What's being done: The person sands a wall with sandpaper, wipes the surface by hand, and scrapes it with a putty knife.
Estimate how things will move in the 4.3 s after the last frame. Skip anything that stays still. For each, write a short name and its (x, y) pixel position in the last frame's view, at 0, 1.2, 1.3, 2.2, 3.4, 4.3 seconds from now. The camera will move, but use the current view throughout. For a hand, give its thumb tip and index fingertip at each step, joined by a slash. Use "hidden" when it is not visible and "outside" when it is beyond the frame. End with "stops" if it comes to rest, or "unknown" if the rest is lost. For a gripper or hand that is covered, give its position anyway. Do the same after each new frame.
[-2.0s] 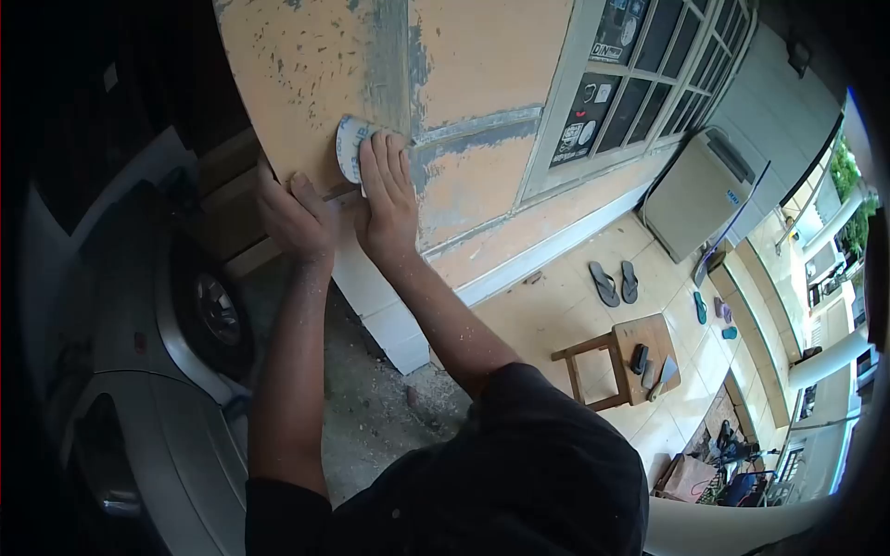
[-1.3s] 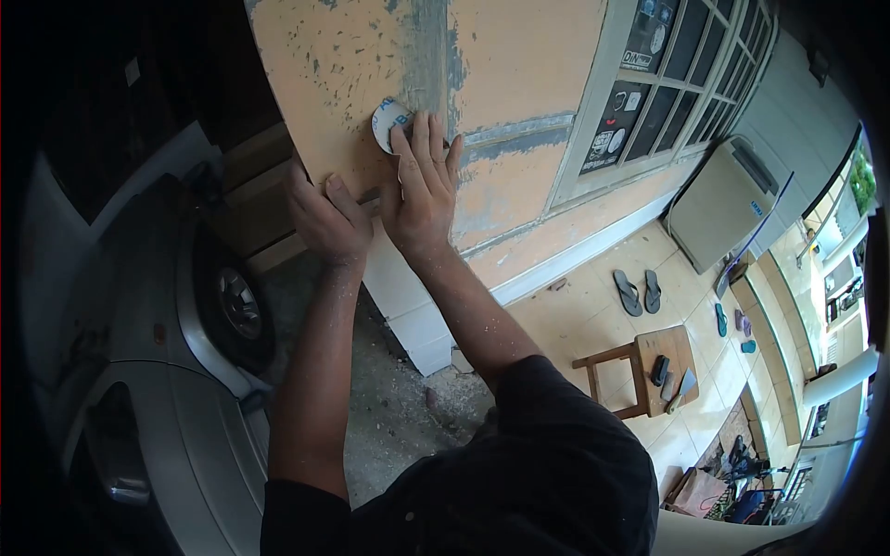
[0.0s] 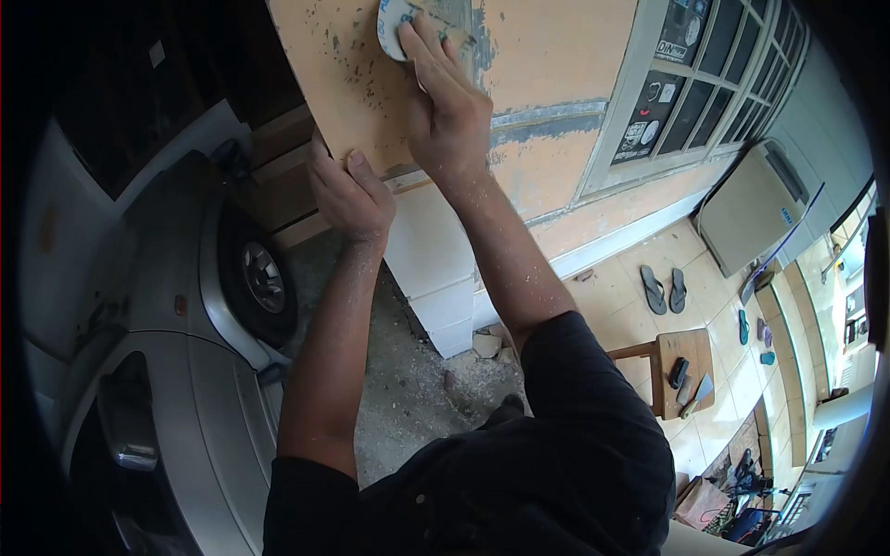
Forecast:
folded reddish-brown sandpaper: (414, 31) (445, 207) (476, 256) (497, 281) (416, 212) (392, 52)
left hand: (354, 151)/(322, 129) (356, 150)/(323, 125) (357, 149)/(319, 128) (489, 292)/(488, 269) (405, 212)/(398, 169) (447, 62)/(416, 14)
right hand: (411, 90)/(403, 31) (443, 232)/(438, 207) (476, 260)/(467, 243) (535, 286)/(506, 275) (552, 64)/(528, 65) outside

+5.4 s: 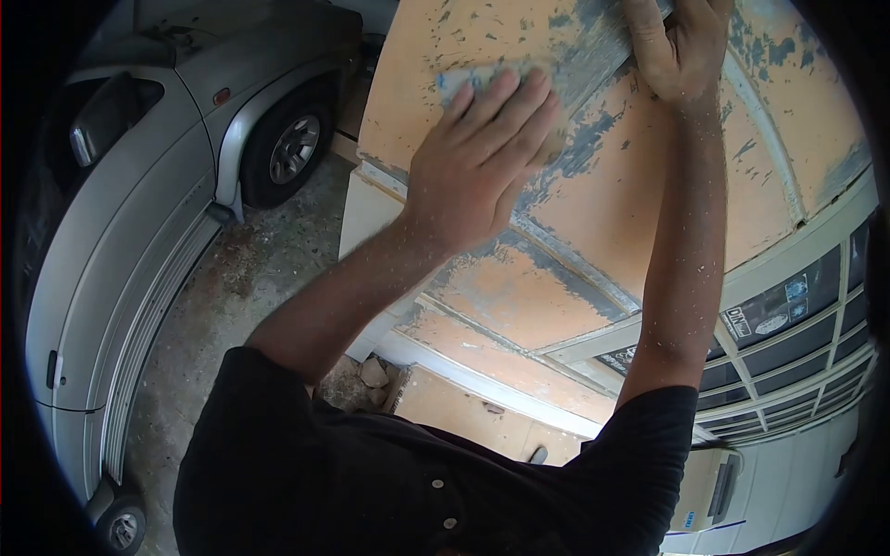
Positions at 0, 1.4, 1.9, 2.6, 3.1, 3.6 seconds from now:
folded reddish-brown sandpaper: (498, 100) (533, 5) (513, 37) (484, 227) (465, 189) (506, 7)
left hand: (534, 158)/(552, 107) (595, 62)/outside (542, 109)/(558, 39) (491, 239)/(512, 199) (460, 226)/(484, 181) (554, 54)/outside
right hand: outside outside outside outside (587, 520)/(559, 519) outside

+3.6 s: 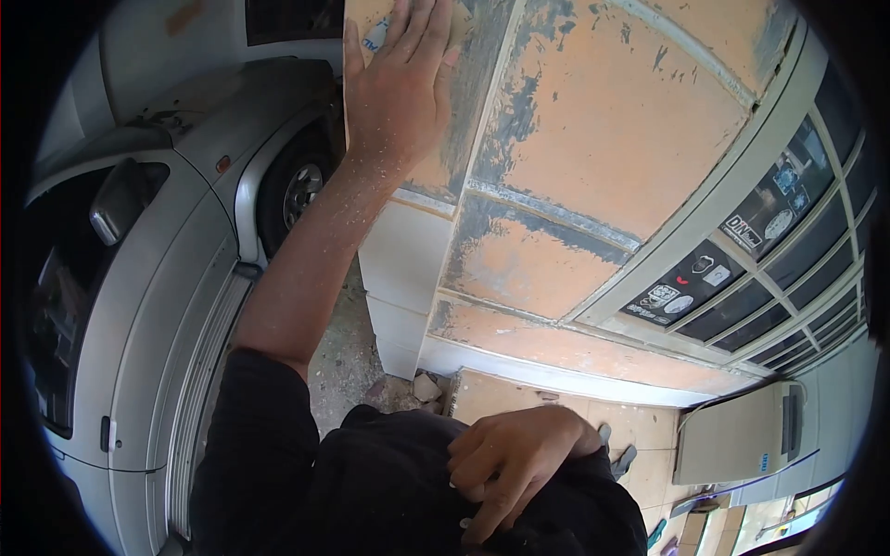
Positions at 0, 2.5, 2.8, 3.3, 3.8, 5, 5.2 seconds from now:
folded reddish-brown sandpaper: (403, 33) hidden hidden (402, 26) (432, 80) (431, 91) (442, 70)
left hand: (448, 50)/outside (422, 66)/(424, 20) (415, 112)/(415, 58) (437, 63)/(427, 12) (466, 123)/(445, 76) (449, 127)/(453, 78) (463, 122)/(465, 68)
right hand: (515, 537)/(470, 536) (331, 546)/(372, 514) (457, 499)/(452, 452) outside outside outside outside

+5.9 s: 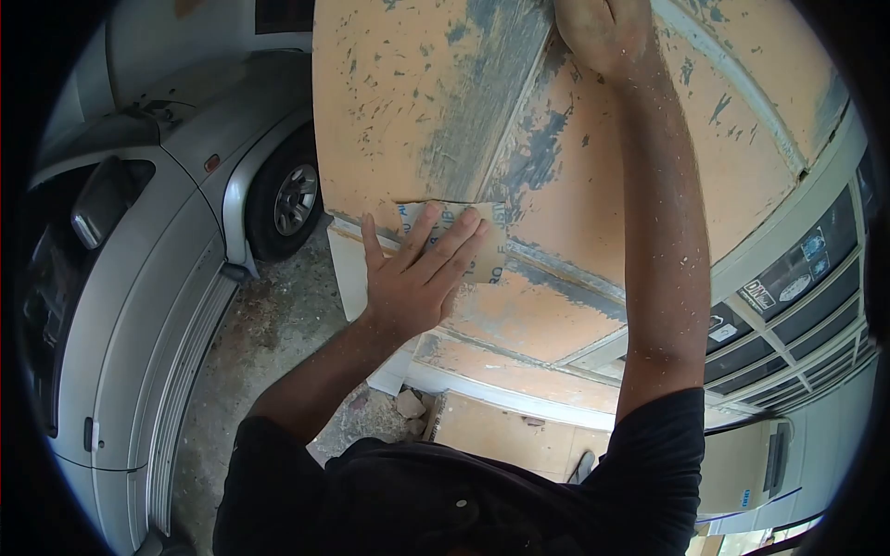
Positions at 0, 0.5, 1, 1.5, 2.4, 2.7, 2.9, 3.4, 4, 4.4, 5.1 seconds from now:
folded reddish-brown sandpaper: (456, 239) (427, 233) (430, 226) (413, 222) (425, 209) (418, 55) (434, 191) (414, 194) (423, 138) (412, 196) (463, 172)
left hand: (464, 257)/(482, 220) (436, 252)/(444, 206) (441, 230)/(449, 182) (421, 238)/(414, 186) (446, 217)/(451, 162) (471, 102)/(461, 25) (460, 204)/(461, 143) (430, 202)/(438, 140) (453, 195)/(449, 135) (441, 208)/(438, 156) (476, 218)/(489, 167)

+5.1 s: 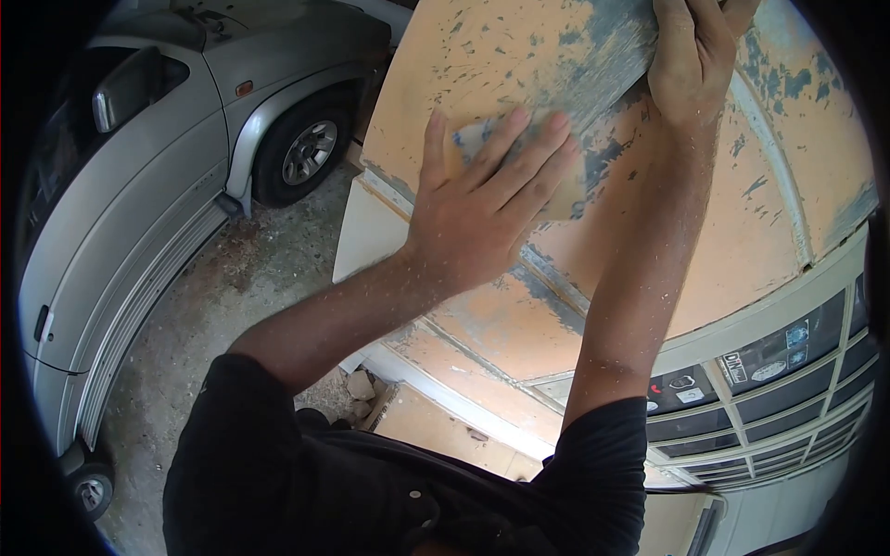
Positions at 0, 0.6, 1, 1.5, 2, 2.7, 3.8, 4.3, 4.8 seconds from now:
folded reddish-brown sandpaper: (520, 164) (473, 216) (566, 103) (558, 103) (479, 179) (563, 33) (505, 88) (495, 141) (319, 258)
left hand: (517, 212)/(547, 168) (487, 227)/(513, 187) (556, 152)/(601, 108) (548, 143)/(601, 108) (495, 193)/(530, 139) (556, 82)/(581, 12) (513, 148)/(541, 85) (503, 191)/(531, 138) (292, 247)/(320, 228)

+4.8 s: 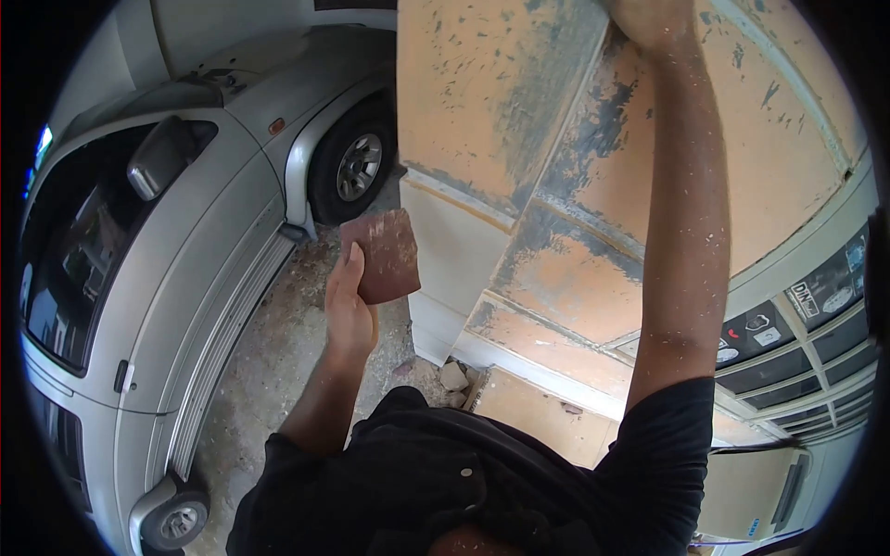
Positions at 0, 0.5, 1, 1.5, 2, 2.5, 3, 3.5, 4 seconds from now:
folded reddish-brown sandpaper: (382, 256) (345, 272) (284, 258) (255, 249) (220, 258) (223, 272) (225, 274) (230, 269) (253, 274)
left hand: (355, 251)/(378, 230) (303, 259)/(338, 235) (255, 245)/(284, 232) (231, 236)/(255, 225) (196, 249)/(218, 235) (202, 262)/(222, 249) (203, 263)/(223, 251) (206, 256)/(226, 242) (243, 264)/(260, 259)

